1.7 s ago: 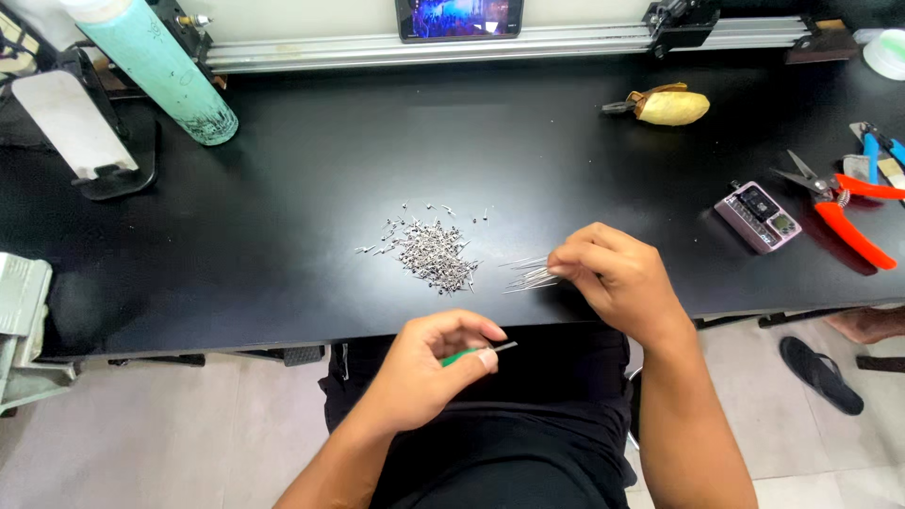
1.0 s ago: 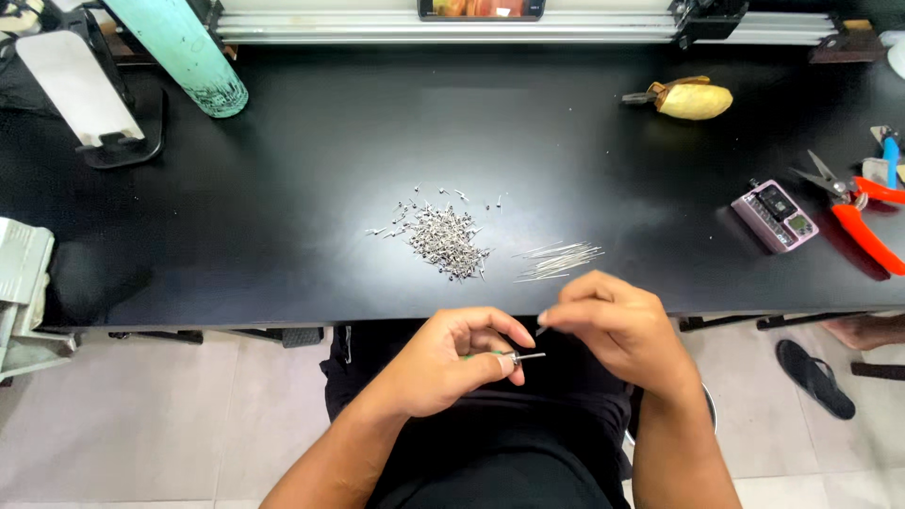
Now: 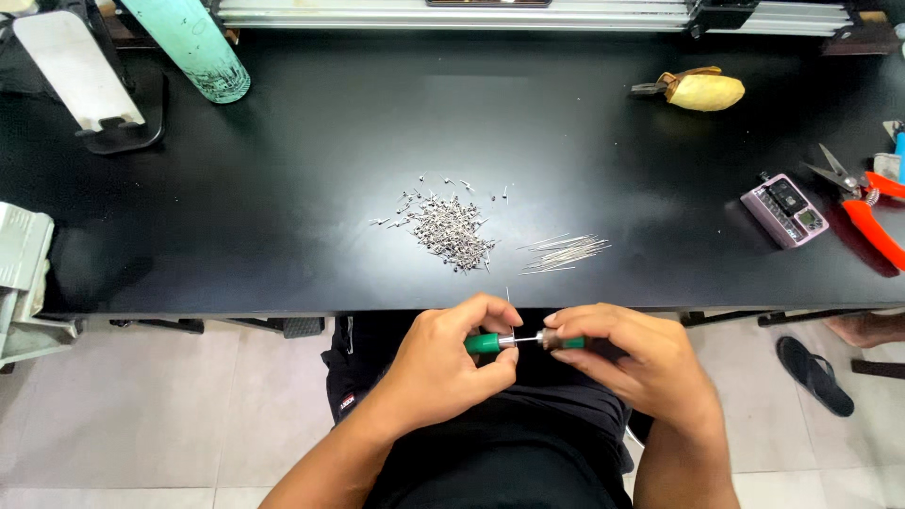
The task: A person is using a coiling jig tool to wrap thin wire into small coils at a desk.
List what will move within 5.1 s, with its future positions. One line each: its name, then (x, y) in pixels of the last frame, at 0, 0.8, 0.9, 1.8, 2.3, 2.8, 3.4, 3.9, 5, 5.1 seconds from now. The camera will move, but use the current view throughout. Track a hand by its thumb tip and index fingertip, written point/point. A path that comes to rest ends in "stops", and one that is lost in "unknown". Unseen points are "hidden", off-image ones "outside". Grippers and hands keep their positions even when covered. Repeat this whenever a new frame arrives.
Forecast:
green-handled coiling mandrel with thin rod: (493, 342) (501, 354) (498, 354) (503, 359) (442, 281) (466, 324) (504, 359) (498, 341) (507, 357) (505, 355)
green-handled winding cap with metal head: (560, 339) (539, 356) (540, 353) (540, 361) (641, 271) hidden hidden (567, 339) (541, 359) (536, 355)
thin silver wire: (509, 307) (515, 369) (518, 360) (523, 359) hidden hidden hidden hidden hidden hidden
thin silver wire: hidden hidden hidden hidden hidden hidden (538, 350) (514, 311) (520, 356) (513, 366)
left hand: (509, 355)/(515, 328) (501, 357)/(515, 347) (500, 359)/(527, 325) (504, 362)/(530, 321) (469, 283)/(461, 237) (497, 323)/(504, 306) (529, 371)/(544, 352) (514, 353)/(518, 330) (496, 352)/(530, 335) (498, 354)/(517, 344)
right hand: (560, 354)/(560, 341) (544, 375)/(532, 351) (546, 360)/(539, 342) (552, 333)/(561, 386) (615, 274)/(602, 247) (587, 236)/(585, 240) (561, 325)/(554, 329) (568, 353)/(568, 342) (554, 334)/(551, 379) (550, 337)/(534, 348)

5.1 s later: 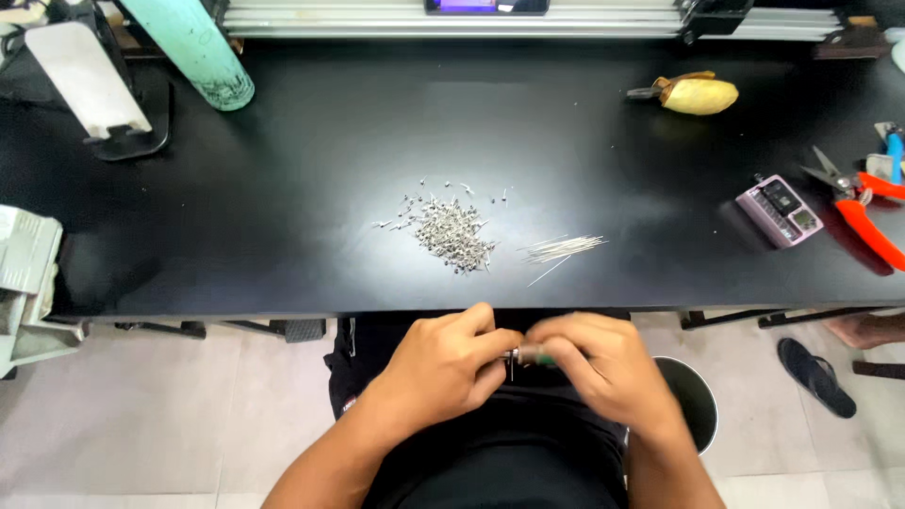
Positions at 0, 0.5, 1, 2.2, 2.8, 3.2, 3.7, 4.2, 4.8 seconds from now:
green-handled winding cap with metal head: (534, 355) (536, 355) (541, 351) hidden (567, 331) (538, 352) (529, 349) (536, 356) (539, 359)
thin silver wire: (512, 366) (514, 359) (519, 348) hidden hidden hidden hidden hidden hidden
thin silver wire: (549, 270) (549, 270) (549, 270) (547, 347) (513, 303) (519, 347) (513, 362) (518, 368) (522, 357)
left hand: (496, 354)/(515, 344) (499, 359)/(513, 351) (506, 369)/(525, 295) (533, 365)/(543, 337) (513, 350)/(518, 324) (510, 362)/(527, 341) (501, 354)/(511, 346) (502, 362)/(531, 343) (500, 363)/(524, 320)
right hand: (548, 336)/(532, 348) (537, 381)/(529, 353) (543, 353)/(535, 341) (570, 319)/(560, 327) (569, 346)/(565, 327) (561, 363)/(550, 367) (544, 380)/(531, 351) (542, 366)/(534, 351) (543, 335)/(546, 384)

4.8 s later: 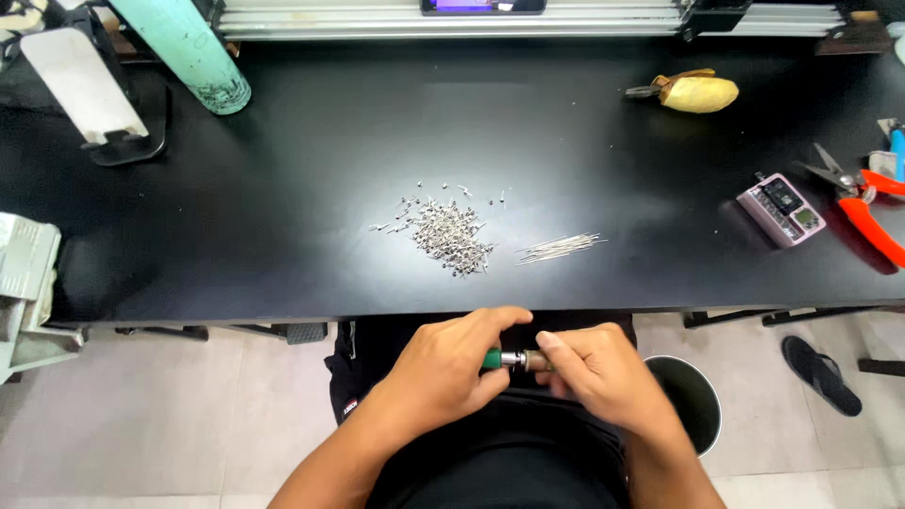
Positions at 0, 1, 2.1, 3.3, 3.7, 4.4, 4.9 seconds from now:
green-handled coiling mandrel with thin rod: (499, 359) (467, 326) (504, 366) (502, 379) (507, 380) (519, 319) (520, 291)
green-handled winding cap with metal head: (537, 361) hidden hidden (541, 375) (540, 379) (559, 319) (593, 313)
thin silver wire: hidden hidden (537, 362) (518, 353) (519, 380) (545, 316) (547, 288)
left hand: (498, 365)/(521, 321) (500, 327)/(505, 305) (530, 378)/(545, 364) (501, 382)/(530, 363) (500, 382)/(522, 365) (523, 331)/(551, 275) (531, 314)/(550, 226)
right hand: (541, 337)/(545, 386) (584, 236)/(580, 243) (542, 351)/(546, 339) (554, 351)/(587, 389) (555, 349)/(562, 403) (574, 305)/(570, 330) (594, 325)/(582, 300)

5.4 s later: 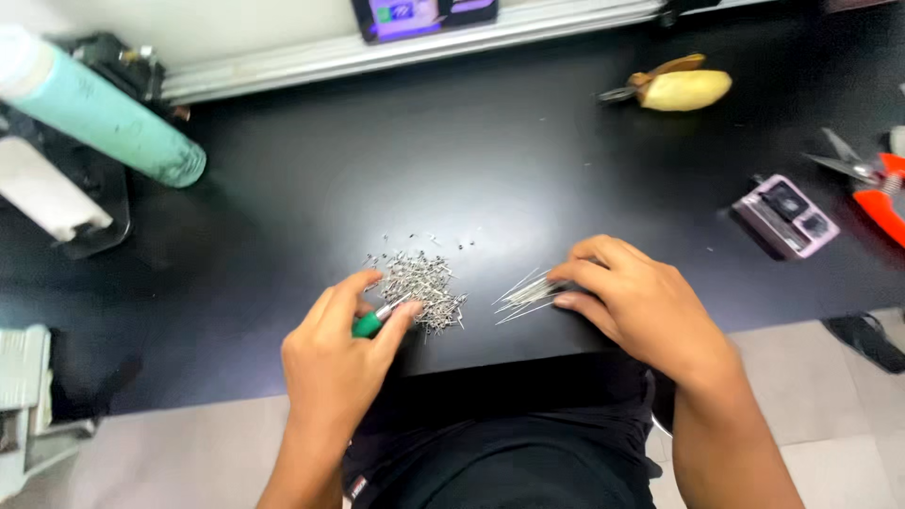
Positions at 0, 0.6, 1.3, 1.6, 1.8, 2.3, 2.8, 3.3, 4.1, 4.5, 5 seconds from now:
green-handled coiling mandrel with thin rod: (375, 321) (465, 409) (472, 423) (472, 418) (466, 420) (485, 434) (487, 419) (489, 408) (389, 322) (433, 385) (470, 404)
green-handled winding cap with metal head: hidden hidden (553, 392) (545, 422) (532, 419) (537, 416) (525, 411) (514, 414) hidden hidden hidden
thin silver wire: hidden (538, 354) (494, 385) (486, 377) (487, 381) (509, 396) (502, 415) (495, 414) hidden hidden hidden
left hand: (412, 305)/(377, 279) (495, 414)/(508, 395) (489, 438)/(498, 408) (490, 433)/(493, 401) (487, 436)/(494, 402) (507, 452)/(505, 407) (479, 417)/(510, 401) (474, 409)/(492, 402) (418, 317)/(396, 276) (467, 379)/(471, 354) (501, 410)/(511, 388)
right hand: (561, 297)/(555, 280) (562, 338)/(558, 347) (561, 407)/(537, 370) (551, 436)/(544, 423) (556, 431)/(540, 426) (549, 396)/(561, 439) (534, 391)/(546, 427) (523, 438)/(510, 408) (587, 288)/(574, 267) (570, 271)/(565, 276) (574, 282)/(568, 294)

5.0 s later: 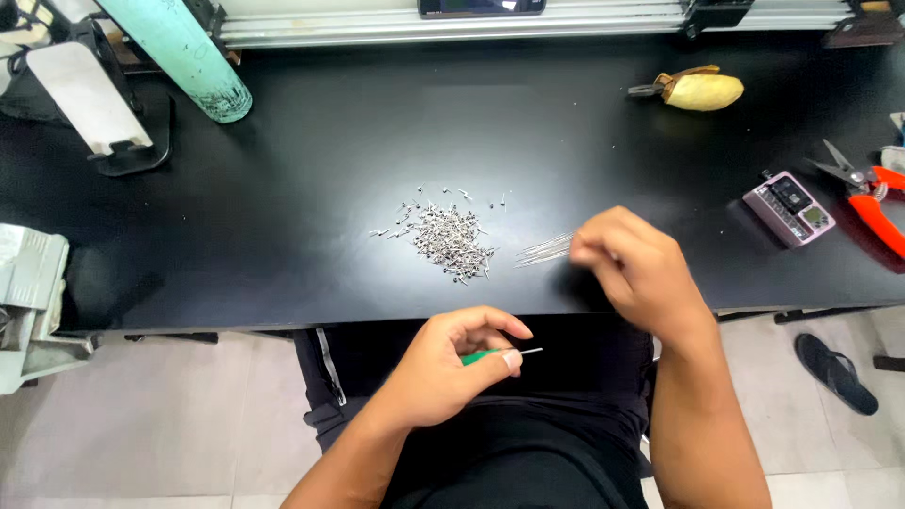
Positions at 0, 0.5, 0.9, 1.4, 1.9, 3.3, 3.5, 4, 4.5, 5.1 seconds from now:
green-handled coiling mandrel with thin rod: (485, 355) (495, 374) (488, 353) (490, 366) (505, 364) (483, 354) (452, 304) (456, 339) (497, 370) (491, 359)
green-handled winding cap with metal head: hidden hidden (558, 345) (530, 364) (530, 360) (558, 339) (626, 267) hidden hidden (566, 342)
thin silver wire: hidden (527, 369) (504, 317) (517, 335) (512, 365) (505, 346) hidden hidden hidden hidden
thin silver wire: hidden hidden hidden hidden hidden hidden hidden hidden (545, 351) (509, 327)
left hand: (516, 359)/(525, 340) (521, 384)/(537, 366) (505, 365)/(509, 334) (508, 380)/(521, 352) (494, 364)/(508, 355) (502, 374)/(507, 289) (479, 312)/(464, 248) (488, 334)/(494, 310) (521, 378)/(533, 347) (509, 371)/(513, 349)
right hand: (585, 244)/(579, 256) (544, 339)/(542, 348) (556, 361)/(558, 347) (546, 381)/(542, 385) (545, 347)/(534, 341) (562, 349)/(545, 325) (609, 273)/(587, 245) (579, 236)/(574, 241) (572, 309)/(570, 324) (565, 360)/(556, 326)

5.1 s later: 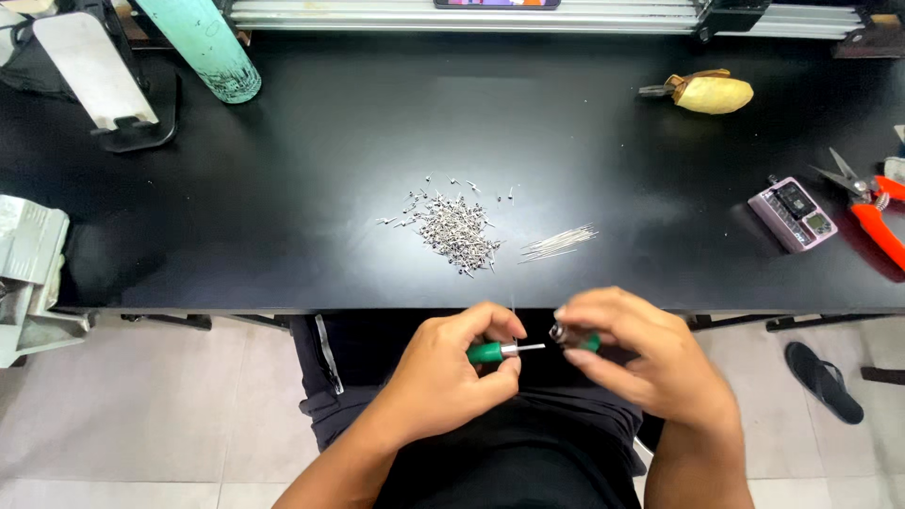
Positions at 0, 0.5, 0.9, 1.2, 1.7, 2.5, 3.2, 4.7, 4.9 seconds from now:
green-handled coiling mandrel with thin rod: (495, 351) (497, 359) (510, 359) (505, 355) (510, 356) (442, 282) (493, 350) (507, 361) (506, 361)
green-handled winding cap with metal head: (571, 336) (538, 358) (539, 356) (543, 353) (541, 354) (629, 253) hidden (547, 359) (538, 360)
thin silver wire: (515, 320) (522, 331) (519, 369) (524, 345) (524, 356) hidden hidden hidden hidden
left hand: (512, 364)/(518, 342) (514, 371)/(528, 348) (501, 363)/(526, 348) (510, 359)/(536, 317) (502, 356)/(527, 344) (468, 285)/(456, 235) (523, 358)/(534, 339) (516, 366)/(535, 346) (500, 360)/(518, 351)
right hand: (569, 354)/(562, 321) (555, 374)/(549, 376) (550, 353)/(539, 361) (558, 335)/(561, 371) (551, 333)/(561, 377) (611, 263)/(594, 230) (589, 268)/(589, 279) (557, 332)/(564, 378) (548, 371)/(536, 357)

